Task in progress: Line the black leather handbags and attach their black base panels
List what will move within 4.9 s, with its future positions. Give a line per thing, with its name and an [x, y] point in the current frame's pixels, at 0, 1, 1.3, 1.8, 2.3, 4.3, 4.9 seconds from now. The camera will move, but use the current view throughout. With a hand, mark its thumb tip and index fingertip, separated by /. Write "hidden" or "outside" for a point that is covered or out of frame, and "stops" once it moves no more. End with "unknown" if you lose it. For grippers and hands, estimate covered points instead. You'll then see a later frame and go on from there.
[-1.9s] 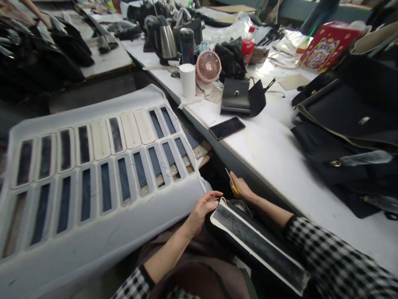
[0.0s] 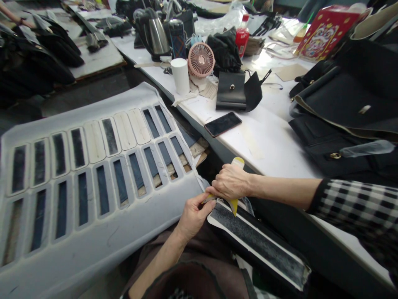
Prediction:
yellow scraper tool: [234, 196] [237, 215] [242, 218] [238, 206] [236, 210] [202, 247] [203, 242]
black leather handbag: [256, 248] [256, 249] [255, 250] [257, 248] [258, 248] [254, 238] [254, 238]
left hand: [215, 202]/[218, 199] [217, 206]/[225, 196] [214, 200]/[223, 196] [219, 203]/[226, 196] [220, 204]/[226, 199] unknown
right hand: [207, 189]/[222, 189] [214, 195]/[228, 201] [220, 196]/[233, 205] [227, 180]/[235, 200] [225, 189]/[226, 190] [204, 228]/[191, 232] unknown

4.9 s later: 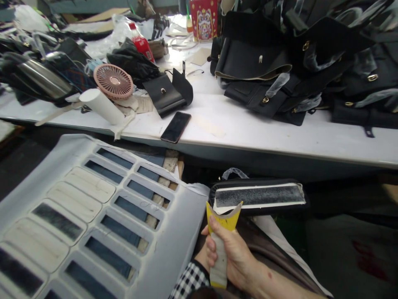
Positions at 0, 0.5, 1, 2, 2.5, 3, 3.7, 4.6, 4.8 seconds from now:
yellow scraper tool: [225, 240] [223, 236] [227, 236] [244, 225] [251, 229] [260, 234] [270, 134] [273, 135] [273, 135]
black leather handbag: [259, 198] [259, 198] [264, 198] [253, 189] [260, 198] [289, 221] [272, 206] [259, 203] [260, 202]
left hand: [222, 233]/[228, 244] [201, 177]/[219, 176] [217, 171]/[233, 183] [247, 173]/[230, 166] [249, 172]/[231, 169] unknown

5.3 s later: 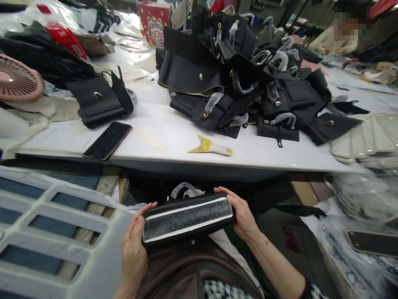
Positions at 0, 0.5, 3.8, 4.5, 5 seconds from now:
black leather handbag: [188, 220] [189, 219] [189, 203] stops
black base panel with white tabs: hidden hidden outside [193, 245] [192, 219]
right hand: [228, 194]/[220, 188] [232, 194]/[222, 186] outside [242, 221]/[237, 225] [229, 199]/[233, 209]

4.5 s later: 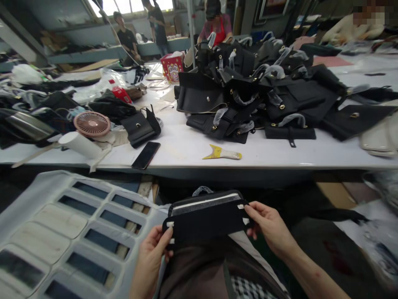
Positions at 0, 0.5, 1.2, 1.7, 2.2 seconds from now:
black base panel with white tabs: [207, 224] [206, 208] stops
left hand: [174, 230]/[171, 230] [171, 208]/[171, 217] [171, 205]/[168, 217] [173, 206]/[168, 217] [175, 206]/[169, 218]
right hand: [245, 206]/[244, 213] [236, 192]/[242, 203] [237, 193]/[244, 201] [236, 193]/[243, 201] [237, 190]/[244, 200]

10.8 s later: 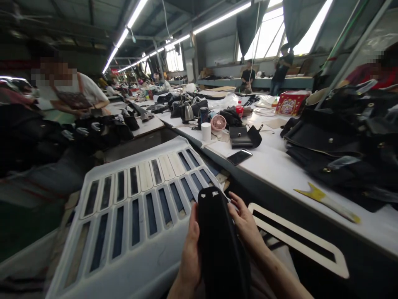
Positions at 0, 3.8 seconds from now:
black leather handbag: [224, 253] outside
black base panel with white tabs: [218, 245] outside

